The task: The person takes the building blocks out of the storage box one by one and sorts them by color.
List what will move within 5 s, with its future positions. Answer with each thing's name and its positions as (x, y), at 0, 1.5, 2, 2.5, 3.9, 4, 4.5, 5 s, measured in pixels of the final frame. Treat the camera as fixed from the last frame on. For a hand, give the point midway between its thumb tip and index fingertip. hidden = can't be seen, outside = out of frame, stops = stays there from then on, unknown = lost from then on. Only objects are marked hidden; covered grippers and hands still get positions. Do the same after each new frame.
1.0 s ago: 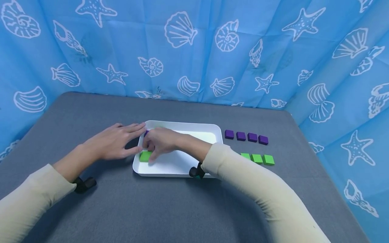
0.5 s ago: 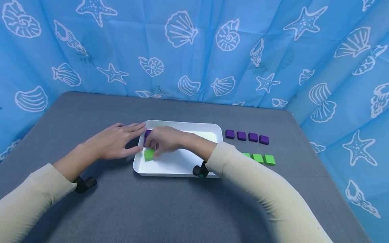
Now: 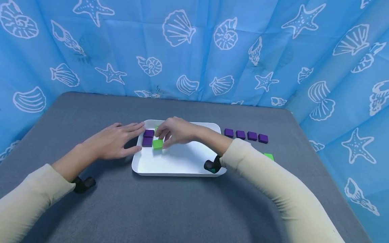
green block: (158, 144) (223, 139) (252, 147) (274, 155) (281, 159) stops
right hand: (163, 143) (230, 138) (260, 145) (281, 153) (284, 148) (280, 142) (244, 119) (206, 114)

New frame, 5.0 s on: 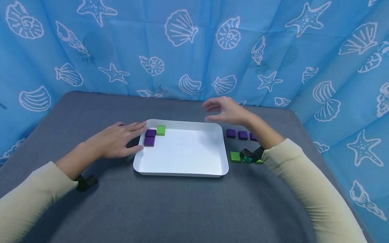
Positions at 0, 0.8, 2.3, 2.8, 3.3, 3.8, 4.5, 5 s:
green block: (160, 130) (160, 130) (160, 130) (160, 133) (159, 134) (165, 136) (206, 135) (240, 141)
right hand: (208, 114) (178, 127) (165, 132) (164, 132) (163, 133) (169, 134) (210, 135) (245, 139)

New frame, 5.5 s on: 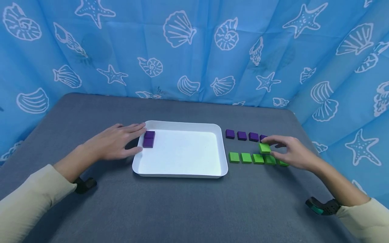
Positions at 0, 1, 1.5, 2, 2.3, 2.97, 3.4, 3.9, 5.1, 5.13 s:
green block: (264, 148) (294, 161) stops
right hand: (270, 148) (300, 160) (299, 162) (295, 154) (280, 136) (215, 120) (188, 122) (166, 136) (153, 144) (153, 144)

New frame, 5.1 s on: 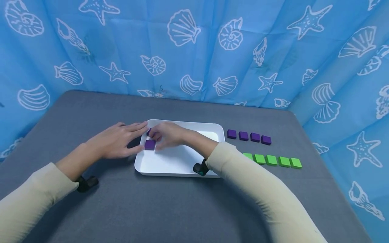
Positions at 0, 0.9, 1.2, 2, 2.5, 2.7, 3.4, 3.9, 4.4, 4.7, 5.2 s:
purple block: (150, 145) (160, 144) (171, 141) (216, 128) (243, 124) (257, 125) (276, 134) (278, 141) stops
right hand: (155, 143) (164, 141) (176, 138) (222, 127) (249, 122) (262, 123) (281, 133) (283, 141) (279, 136) (269, 121) (234, 108)

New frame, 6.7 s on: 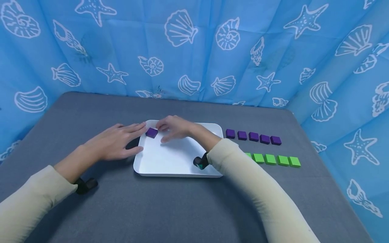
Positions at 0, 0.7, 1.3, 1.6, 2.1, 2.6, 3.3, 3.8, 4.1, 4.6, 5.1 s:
purple block: (152, 132) (150, 134) (154, 137) (161, 138) (184, 134) (212, 130) (251, 128) (274, 133) (280, 138) (289, 142) hidden
right hand: (161, 135) (155, 134) (158, 134) (165, 136) (188, 132) (216, 130) (256, 127) (278, 132) (285, 136) (295, 141) unknown

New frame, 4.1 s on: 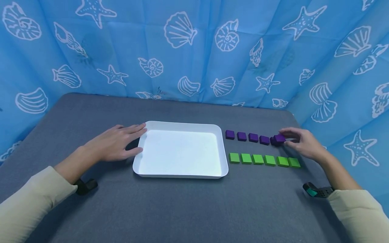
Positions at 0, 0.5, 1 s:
purple block: (280, 139) (289, 143) hidden
right hand: (285, 137) (295, 142) unknown

